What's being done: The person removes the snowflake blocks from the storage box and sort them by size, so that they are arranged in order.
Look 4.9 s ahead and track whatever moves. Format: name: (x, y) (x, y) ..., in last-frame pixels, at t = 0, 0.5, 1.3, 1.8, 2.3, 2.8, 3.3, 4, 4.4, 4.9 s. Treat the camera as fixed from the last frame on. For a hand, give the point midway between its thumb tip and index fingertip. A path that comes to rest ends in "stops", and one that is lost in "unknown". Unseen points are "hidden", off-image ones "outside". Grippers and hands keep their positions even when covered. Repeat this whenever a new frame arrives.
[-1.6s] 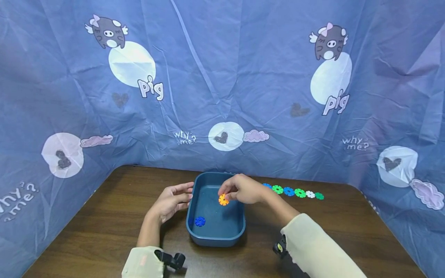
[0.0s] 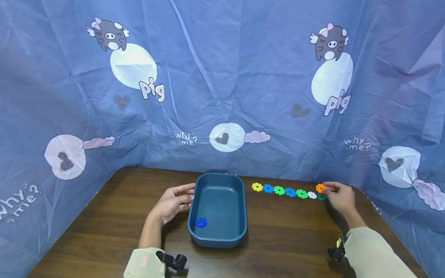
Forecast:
orange snowflake block: (321, 188) (333, 193) (330, 197) stops
right hand: (317, 185) (329, 192) (328, 193) (322, 182) (284, 166) (242, 177) (213, 201) (199, 216) stops

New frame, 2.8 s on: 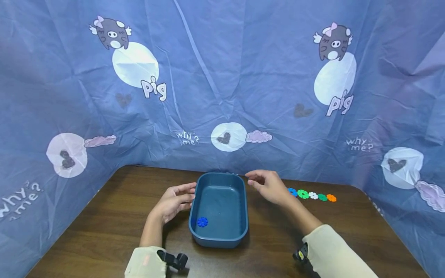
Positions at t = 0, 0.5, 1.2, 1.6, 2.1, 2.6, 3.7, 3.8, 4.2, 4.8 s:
dark blue snowflake block: (202, 222) (202, 222) (202, 222) (202, 222) (203, 221) (210, 221) (269, 177) (275, 175) (301, 173) (336, 185)
right hand: (244, 177) (214, 201) (200, 215) (200, 218) (202, 217) (208, 213) (265, 172) (272, 171) (297, 169) (330, 182)

